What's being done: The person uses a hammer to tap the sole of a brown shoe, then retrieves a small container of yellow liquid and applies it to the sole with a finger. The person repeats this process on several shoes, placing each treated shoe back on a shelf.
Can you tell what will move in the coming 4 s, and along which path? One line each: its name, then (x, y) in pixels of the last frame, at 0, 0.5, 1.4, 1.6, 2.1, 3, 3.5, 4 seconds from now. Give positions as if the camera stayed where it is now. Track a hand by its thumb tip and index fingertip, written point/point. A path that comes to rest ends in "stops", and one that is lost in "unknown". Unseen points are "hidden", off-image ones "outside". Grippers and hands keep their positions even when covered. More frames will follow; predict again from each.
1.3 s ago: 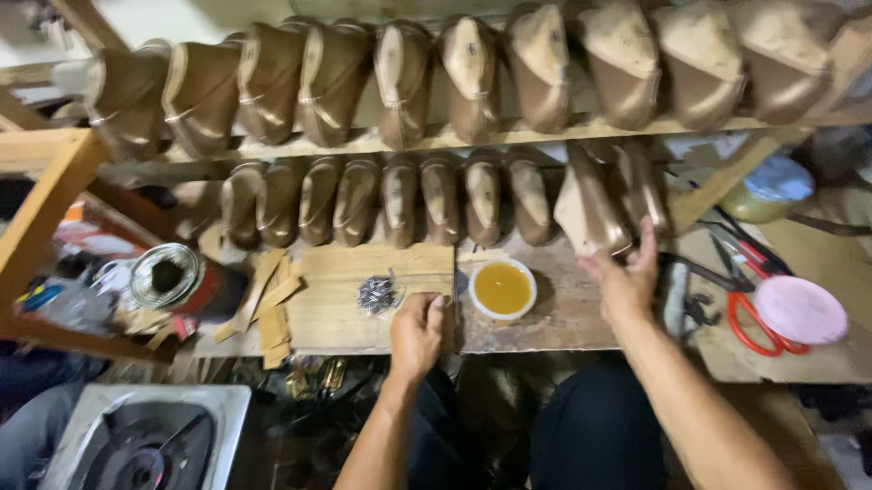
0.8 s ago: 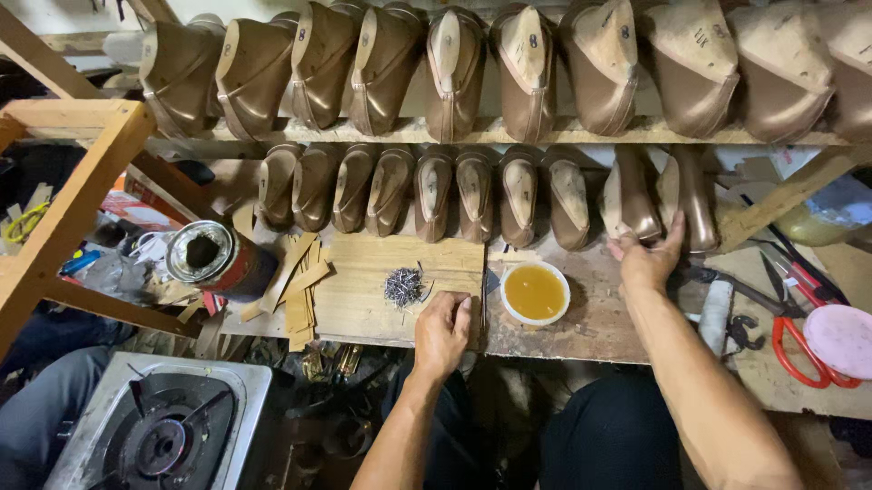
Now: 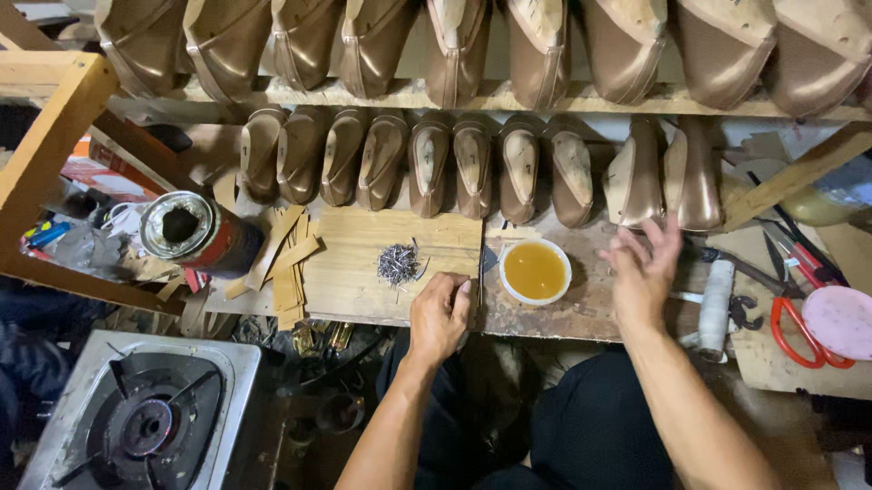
bronze-brown shoe on a wooden last: (571, 173) (571, 173) (544, 270) (461, 355) (439, 381) (496, 422) (494, 415) (477, 405)
left hand: (465, 286)/(465, 282) (467, 287)/(466, 284) (490, 323)/(484, 275) (455, 372)/(453, 318) (413, 365)/(423, 320) (477, 424)/(478, 363) (474, 415)/(476, 357) (449, 386)/(455, 342)
right hand: (616, 239)/(668, 209) (615, 213)/(614, 165) (612, 324)/(594, 262) (551, 341)/(555, 296) (540, 302)/(550, 280) (533, 380)/(512, 344) (514, 402)/(496, 379) (529, 332)/(518, 317)

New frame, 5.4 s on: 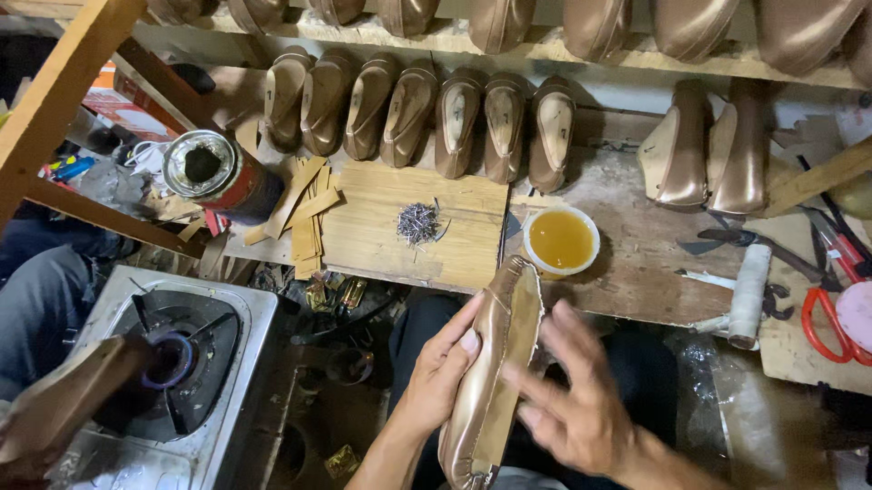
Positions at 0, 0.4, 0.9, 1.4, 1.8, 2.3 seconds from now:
bronze-brown shoe on a wooden last: (490, 374) (498, 378) (508, 397) (504, 393) (488, 380) (462, 340)
left hand: (475, 338)/(484, 299) (484, 345)/(492, 306) (496, 373)/(509, 328) (492, 380)/(503, 326) (460, 344)/(478, 312) (423, 327)/(449, 292)
right hand: (525, 404)/(509, 366) (513, 442)/(492, 417) (542, 401)/(521, 376) (541, 378)/(528, 349) (536, 360)/(528, 335) (555, 276)/(563, 271)

